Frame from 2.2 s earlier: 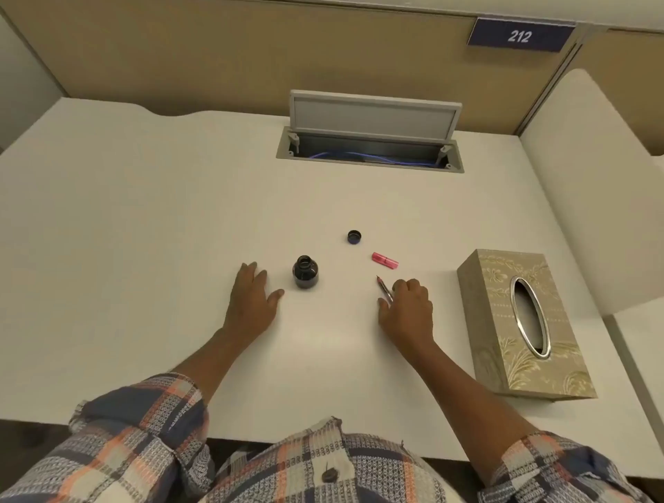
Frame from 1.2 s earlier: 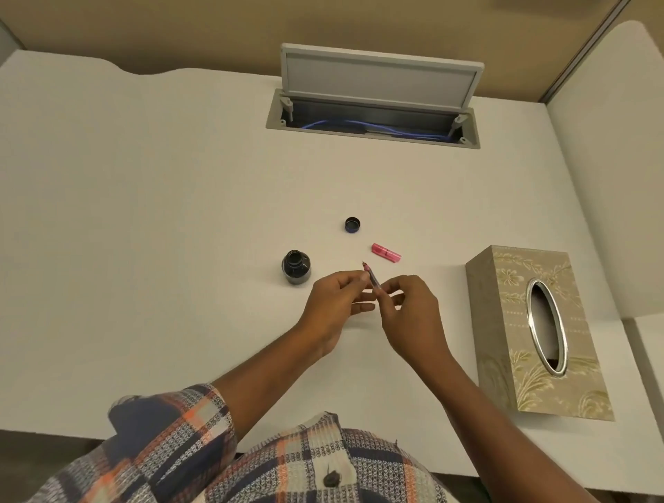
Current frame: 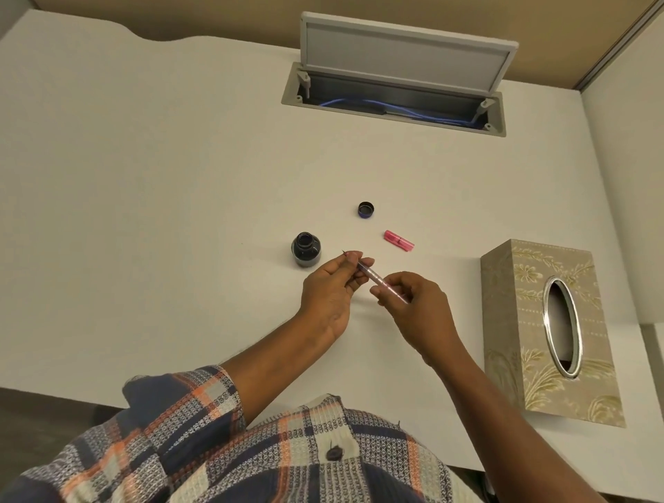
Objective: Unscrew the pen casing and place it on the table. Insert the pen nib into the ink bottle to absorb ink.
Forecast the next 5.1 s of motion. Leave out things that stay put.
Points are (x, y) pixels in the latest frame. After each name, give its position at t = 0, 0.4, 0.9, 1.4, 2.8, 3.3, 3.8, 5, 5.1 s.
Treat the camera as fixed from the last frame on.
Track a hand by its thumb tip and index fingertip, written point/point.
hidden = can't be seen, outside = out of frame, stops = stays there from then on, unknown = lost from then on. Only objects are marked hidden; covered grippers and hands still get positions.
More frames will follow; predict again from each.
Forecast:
metallic pink pen casing: (389, 288) (394, 291) (385, 282) (389, 289) (431, 312) (419, 294) (416, 293) stops
right hand: (377, 283)/(380, 288) (378, 296)/(396, 280) (392, 281)/(391, 283) (398, 284)/(388, 298) (438, 318)/(435, 316) (422, 303)/(424, 297) (415, 304)/(425, 290) (425, 283)/(437, 267) (419, 276)/(422, 263)

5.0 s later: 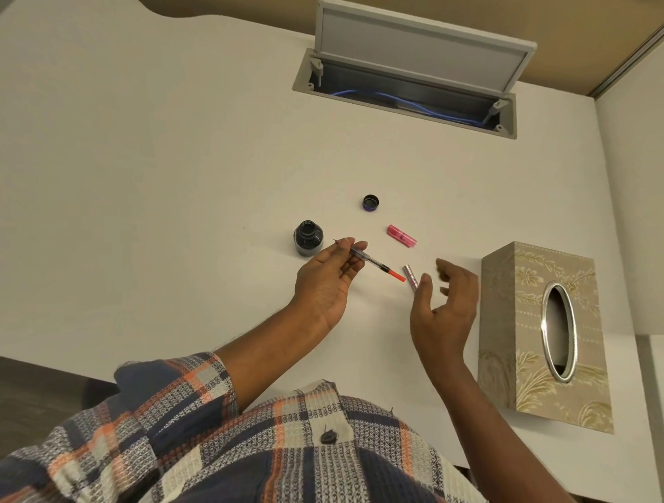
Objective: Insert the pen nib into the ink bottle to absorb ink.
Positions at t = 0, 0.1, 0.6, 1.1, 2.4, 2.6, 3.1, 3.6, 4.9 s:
fountain pen nib section with red converter: (371, 260) (372, 260) (374, 250) (350, 230) (314, 208) (306, 215) (310, 214) (309, 218) (307, 219)
left hand: (348, 243)/(354, 240) (348, 242)/(356, 240) (350, 237)/(357, 236) (287, 229)/(285, 226) (311, 201)/(321, 190) (306, 214)/(316, 197) (311, 212)/(319, 200) (312, 217)/(318, 207) (312, 213)/(317, 206)
right hand: (425, 278)/(438, 263) (420, 270)/(424, 258) (405, 264)/(397, 260) (384, 232)/(375, 231) (334, 181)/(314, 180) (329, 191)/(309, 188) (327, 193)/(316, 188) (320, 197)/(318, 191) (304, 189)/(314, 188)

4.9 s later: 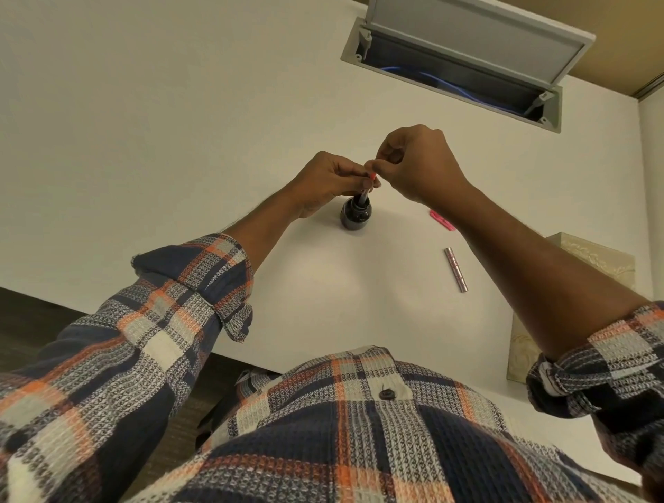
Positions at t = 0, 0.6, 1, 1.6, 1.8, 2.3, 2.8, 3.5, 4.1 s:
right hand: (369, 160)/(377, 161) (370, 158)/(380, 160) (372, 158)/(380, 160) (372, 152)/(382, 154) (370, 150)/(383, 153) (369, 150)/(381, 153) (372, 152)/(373, 155) (370, 153)/(379, 159) (383, 150)/(380, 151)

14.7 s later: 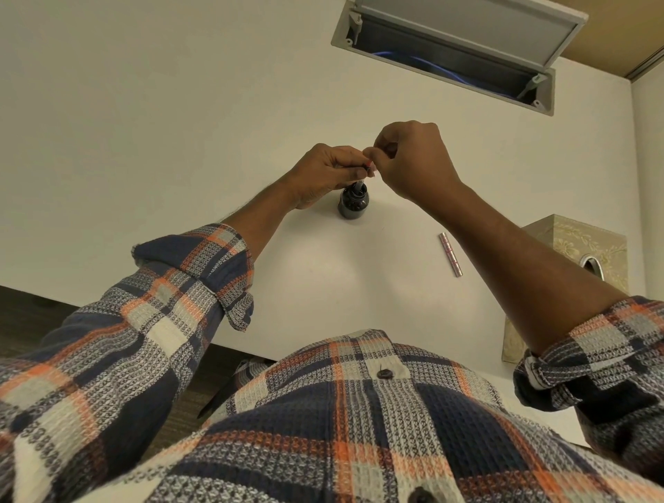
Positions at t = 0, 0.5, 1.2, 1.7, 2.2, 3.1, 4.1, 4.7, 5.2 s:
right hand: (370, 148)/(375, 153) (388, 156)/(368, 155) (382, 154)/(368, 146) (377, 152)/(372, 150) (371, 149)/(376, 150) (376, 152)/(373, 152) stops

